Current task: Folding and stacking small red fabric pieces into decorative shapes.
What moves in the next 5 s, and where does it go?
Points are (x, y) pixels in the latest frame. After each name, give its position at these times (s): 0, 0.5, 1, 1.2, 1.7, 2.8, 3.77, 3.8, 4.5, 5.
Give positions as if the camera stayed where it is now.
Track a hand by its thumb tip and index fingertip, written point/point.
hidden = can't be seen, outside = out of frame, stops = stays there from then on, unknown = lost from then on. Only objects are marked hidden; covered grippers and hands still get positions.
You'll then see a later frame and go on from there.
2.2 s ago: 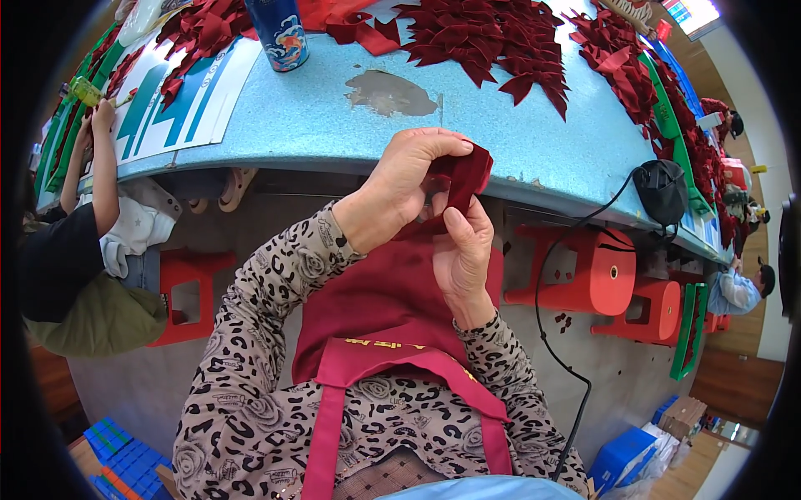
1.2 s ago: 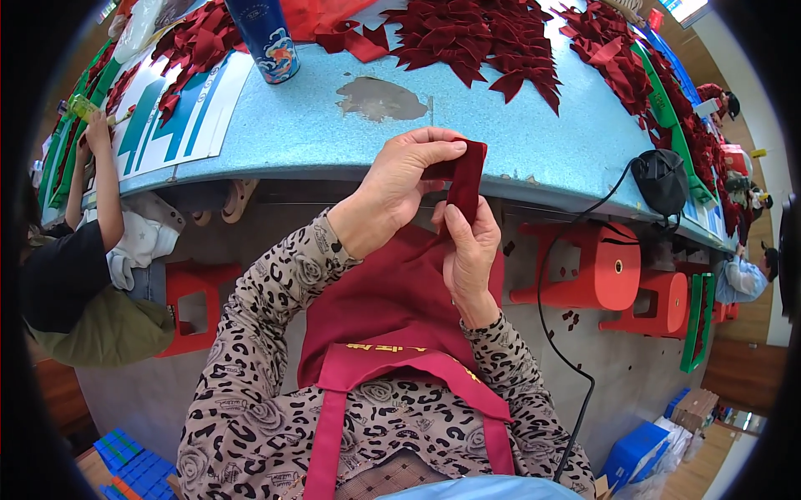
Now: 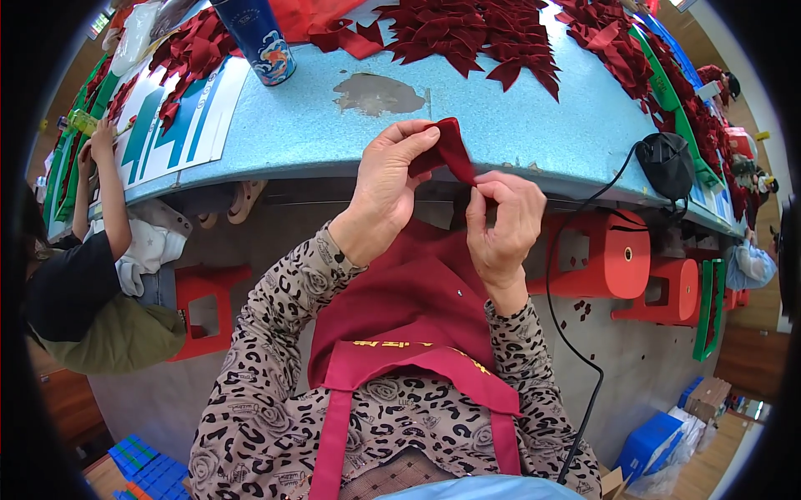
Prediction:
dark red velvet ribbon strip: (453, 151) (448, 153) (440, 157) (427, 164) (434, 163) (420, 190) (511, 170) (513, 170) (521, 196) (512, 194)
left hand: (431, 130)/(429, 124) (426, 133)/(424, 127) (426, 137)/(424, 133) (412, 143)/(410, 138) (419, 142)/(415, 139) (412, 165)/(409, 163) (497, 136)/(495, 132) (500, 137)/(498, 132) (509, 143)/(509, 138) (498, 139)/(500, 134)
right hand: (478, 185)/(483, 180) (477, 190)/(472, 181) (467, 189)/(461, 179) (438, 196)/(445, 185) (451, 191)/(455, 177) (426, 223)/(415, 211) (495, 211)/(539, 193) (495, 211)/(536, 193) (492, 251)/(493, 237) (490, 281)/(498, 270)

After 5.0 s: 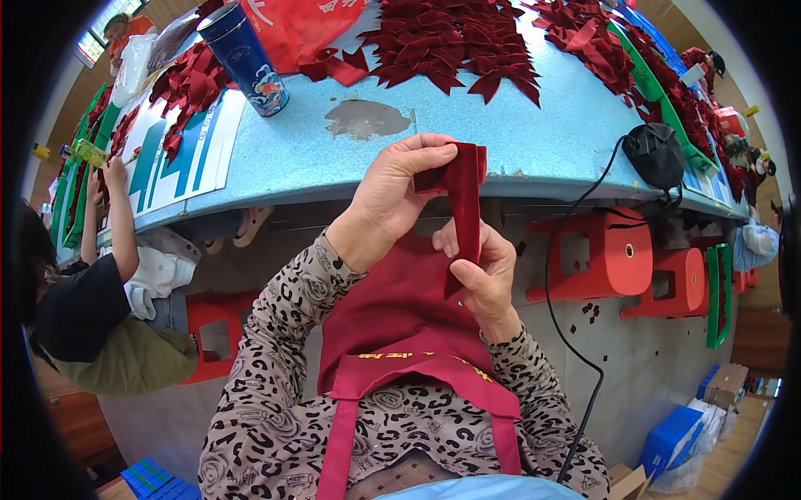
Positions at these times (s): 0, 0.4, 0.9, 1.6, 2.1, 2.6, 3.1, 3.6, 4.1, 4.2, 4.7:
dark red velvet ribbon strip: (466, 191) (468, 200) (451, 201) (449, 200) (460, 195) (471, 195) (453, 201) (451, 197) (452, 193) (451, 194) (445, 195)
left hand: (449, 147)/(452, 143) (451, 157)/(452, 152) (436, 159)/(441, 156) (434, 159)/(438, 155) (446, 161)/(449, 155) (455, 163)/(458, 156) (441, 167)/(442, 163) (440, 167)/(444, 162) (440, 161)/(446, 156) (439, 162)/(444, 158) (430, 165)/(438, 159)
right hand: (453, 266)/(463, 259) (456, 273)/(472, 275) (429, 268)/(445, 271) (448, 248)/(446, 257) (466, 226)/(450, 205) (477, 221)/(461, 214) (452, 228)/(444, 221) (445, 221)/(445, 209) (441, 223)/(443, 201) (439, 224)/(441, 201) (428, 227)/(426, 212)

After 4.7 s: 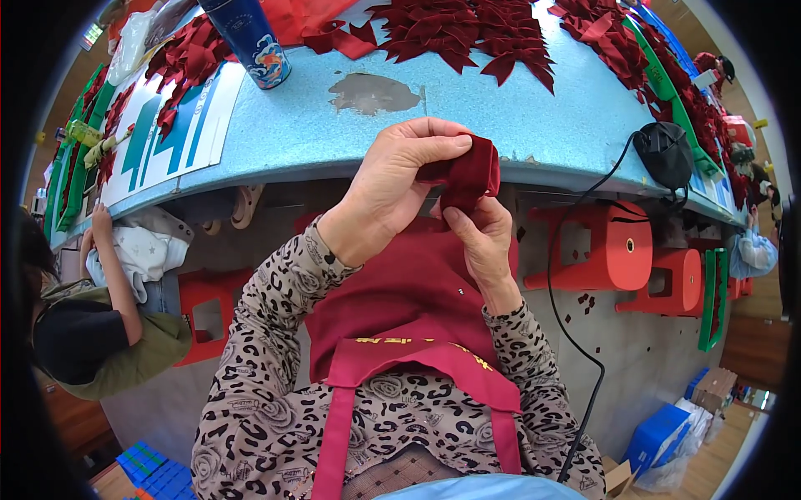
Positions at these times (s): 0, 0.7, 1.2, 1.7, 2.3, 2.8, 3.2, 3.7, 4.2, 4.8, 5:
dark red velvet ribbon strip: (469, 174) (444, 155) (398, 162) (392, 241) (367, 234) (358, 233) (360, 231) stops
left hand: (457, 138)/(465, 134) (410, 108)/(410, 102) (301, 142)/(296, 137) (342, 223)/(335, 222) (336, 226)/(330, 225) (336, 227)/(331, 225) (340, 225)/(335, 223) (341, 226)/(336, 224) (345, 225)/(341, 223) stops
right hand: (447, 209)/(445, 193) (465, 198)/(483, 162) (499, 185)/(497, 177) (443, 240)/(443, 237) (370, 242)/(372, 232) (368, 241)/(370, 233) (372, 234)/(371, 233) (376, 236)/(371, 233) (381, 233)/(377, 236) (376, 240)/(375, 238) (374, 238)/(377, 233)

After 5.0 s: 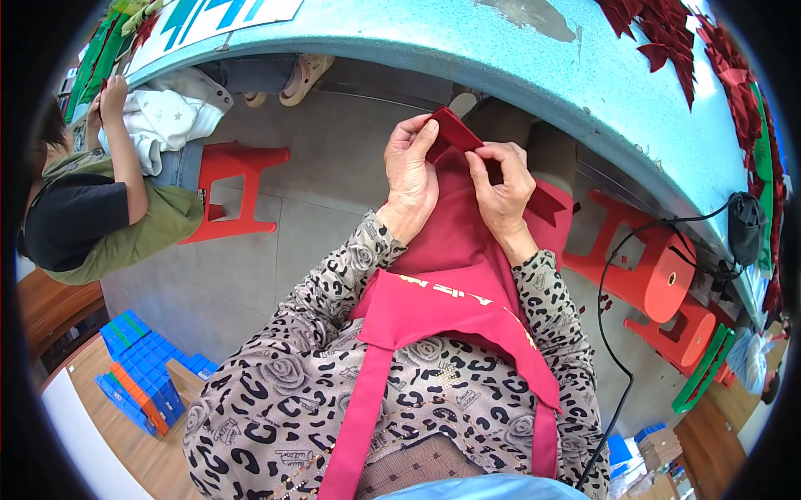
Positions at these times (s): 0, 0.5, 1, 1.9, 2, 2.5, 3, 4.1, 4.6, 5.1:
dark red velvet ribbon strip: (459, 136) (478, 137) (530, 141) (677, 221) (678, 229) (701, 247) (654, 235) (494, 203) (480, 211) (497, 201)
left hand: (432, 124)/(425, 118) (455, 117)/(450, 108) (520, 106)/(515, 97) (715, 215)/(716, 200) (712, 229)/(715, 218) (703, 239)/(708, 231) (659, 235)/(658, 223) (486, 206)/(488, 203) (477, 209)/(479, 206) (500, 196)/(499, 193)
right hand: (472, 157)/(481, 151) (480, 161)/(486, 140) (522, 165)/(518, 153) (633, 182)/(640, 166) (642, 183)/(652, 170) (698, 218)/(714, 200) (663, 199)/(674, 188) (533, 187)/(530, 179) (508, 187)/(503, 178) (517, 181)/(517, 175)

